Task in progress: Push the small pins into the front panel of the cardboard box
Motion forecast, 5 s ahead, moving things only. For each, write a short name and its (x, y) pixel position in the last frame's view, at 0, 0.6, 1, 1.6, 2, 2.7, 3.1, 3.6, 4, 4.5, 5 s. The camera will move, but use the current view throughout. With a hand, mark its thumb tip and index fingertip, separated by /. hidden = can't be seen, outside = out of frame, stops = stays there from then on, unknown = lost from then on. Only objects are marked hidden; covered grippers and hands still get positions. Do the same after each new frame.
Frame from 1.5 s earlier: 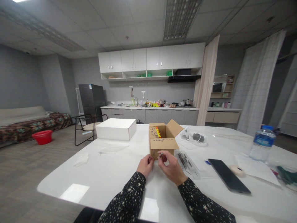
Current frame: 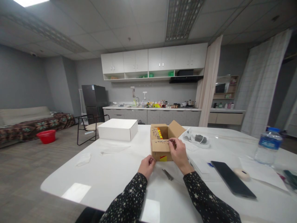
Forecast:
small metal pin: (167, 141) (166, 140) (166, 136) (166, 137) (166, 138) (166, 142) (165, 153) (164, 167) (165, 170) (166, 169) hidden
right hand: (170, 142)/(169, 142) (170, 140)/(168, 141) (168, 138)/(165, 135) (167, 138)/(166, 133) (169, 139)/(165, 134) (169, 143)/(165, 143) (173, 149)/(170, 145) (165, 169)/(164, 169) (168, 171)/(167, 170) (170, 172)/(167, 170) (171, 170)/(167, 168)

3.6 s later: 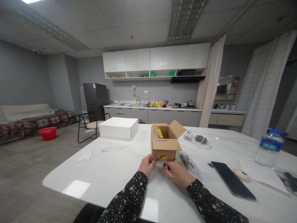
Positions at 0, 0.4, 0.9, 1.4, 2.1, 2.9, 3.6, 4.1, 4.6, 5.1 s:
right hand: (166, 167)/(165, 168) (168, 170)/(167, 168) (170, 171)/(168, 169) (171, 169)/(167, 167) (172, 169)/(172, 169) (174, 169)/(171, 168) (172, 163)/(169, 162) (171, 161)/(170, 160) (171, 164)/(168, 163) (170, 164)/(167, 163)

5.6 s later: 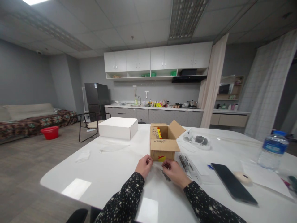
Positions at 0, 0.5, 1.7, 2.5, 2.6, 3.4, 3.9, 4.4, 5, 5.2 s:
small metal pin: (162, 167) hidden (169, 134) hidden hidden hidden hidden (169, 137) (172, 135) (171, 135)
right hand: (165, 168)/(162, 168) (162, 163)/(159, 165) (169, 133)/(167, 134) (173, 133)/(169, 134) (173, 133)/(169, 134) (174, 134)/(170, 135) (172, 134)/(169, 135) (171, 137)/(168, 137) (174, 134)/(170, 134) (175, 133)/(169, 132)

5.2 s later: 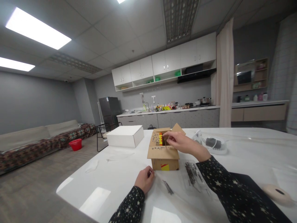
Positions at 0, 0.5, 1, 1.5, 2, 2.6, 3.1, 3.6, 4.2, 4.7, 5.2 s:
right hand: (168, 140)/(163, 139) (169, 141)/(165, 142) (170, 142)/(166, 142) (170, 142)/(166, 142) (171, 141)/(166, 142) (172, 143)/(166, 144) (171, 143)/(166, 146) (171, 144)/(166, 148) stops

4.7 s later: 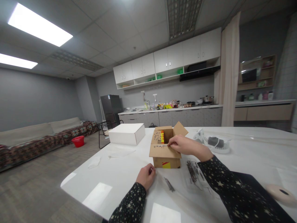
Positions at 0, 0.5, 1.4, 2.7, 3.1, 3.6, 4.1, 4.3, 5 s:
right hand: (173, 145)/(168, 149) (173, 145)/(168, 147) (152, 186)/(152, 188) (169, 190)/(168, 190) (170, 189)/(168, 191) (170, 189)/(168, 192) (169, 188)/(168, 192) (167, 189)/(168, 190) (168, 185)/(167, 188)

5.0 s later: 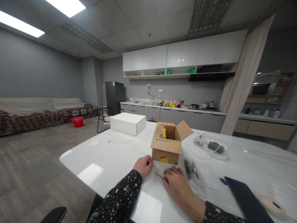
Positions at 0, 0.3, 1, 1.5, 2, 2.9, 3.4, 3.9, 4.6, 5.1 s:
small metal pin: (159, 175) (159, 174) (163, 173) (164, 172) (164, 174) (164, 176) (172, 144) (181, 128) (176, 134) (174, 136)
right hand: (166, 177)/(165, 180) (166, 176)/(166, 181) (167, 174)/(163, 175) (168, 175)/(164, 177) (168, 175)/(163, 175) (168, 177)/(163, 178) (174, 146)/(171, 145) (182, 125)/(182, 124) (177, 131)/(177, 129) (174, 133)/(175, 132)

